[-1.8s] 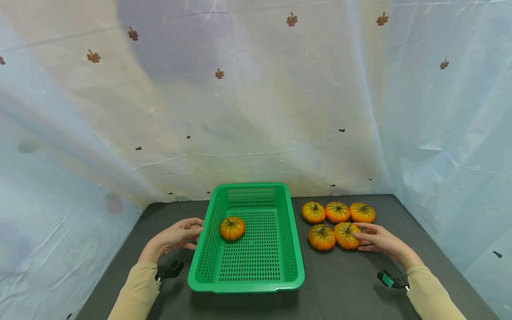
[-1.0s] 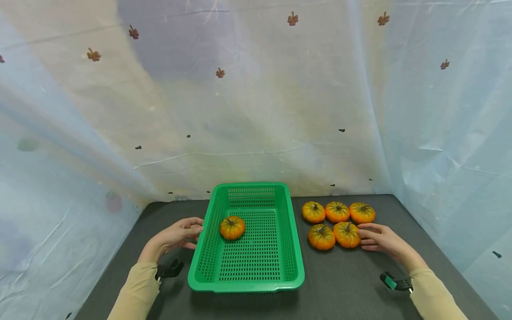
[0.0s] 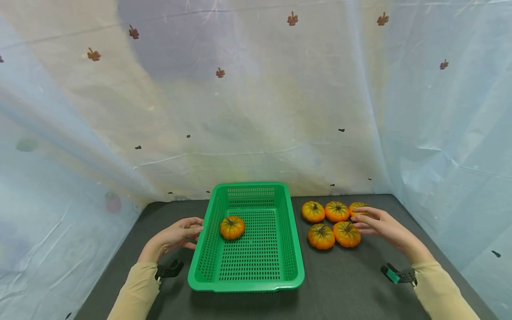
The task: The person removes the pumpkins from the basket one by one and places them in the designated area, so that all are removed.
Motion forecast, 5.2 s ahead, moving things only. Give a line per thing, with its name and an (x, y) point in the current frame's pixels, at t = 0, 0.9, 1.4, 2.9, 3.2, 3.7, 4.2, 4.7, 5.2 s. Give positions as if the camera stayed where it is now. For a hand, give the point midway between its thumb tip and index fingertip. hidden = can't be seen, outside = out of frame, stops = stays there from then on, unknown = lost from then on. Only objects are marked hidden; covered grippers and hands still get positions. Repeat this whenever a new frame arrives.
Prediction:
right hand: (354, 214) (318, 205) (302, 200) (250, 205) (246, 207) (242, 213) (239, 218) (236, 220) (234, 220)

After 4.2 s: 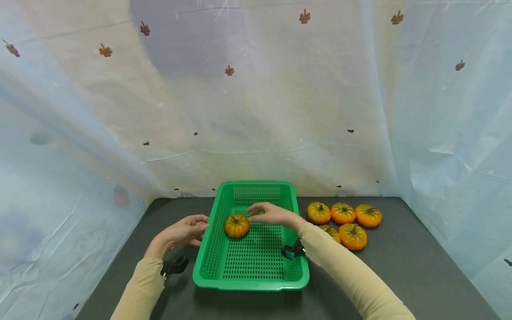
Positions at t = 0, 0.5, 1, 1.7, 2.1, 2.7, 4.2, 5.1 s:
small orange pumpkin: (237, 226) (237, 226) (237, 226) (237, 226) (236, 227) (236, 230) (233, 239) (233, 236)
right hand: (244, 217) (241, 219) (239, 219) (237, 214) (235, 215) (235, 218) (233, 232) (233, 229)

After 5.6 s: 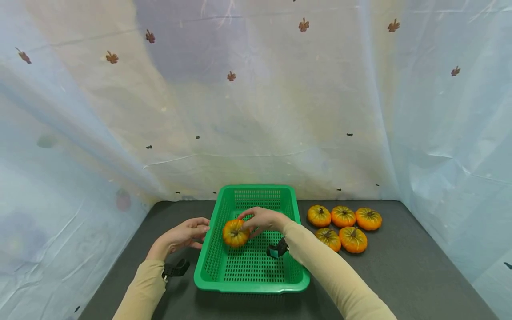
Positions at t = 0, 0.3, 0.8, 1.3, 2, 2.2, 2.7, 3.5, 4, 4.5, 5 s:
small orange pumpkin: (236, 234) (239, 228) (250, 219) (269, 206) (304, 195) (318, 195) (346, 206) (378, 228) (383, 240) stops
right hand: (236, 226) (239, 221) (250, 212) (270, 198) (307, 188) (321, 189) (351, 201) (385, 223) (387, 235) stops

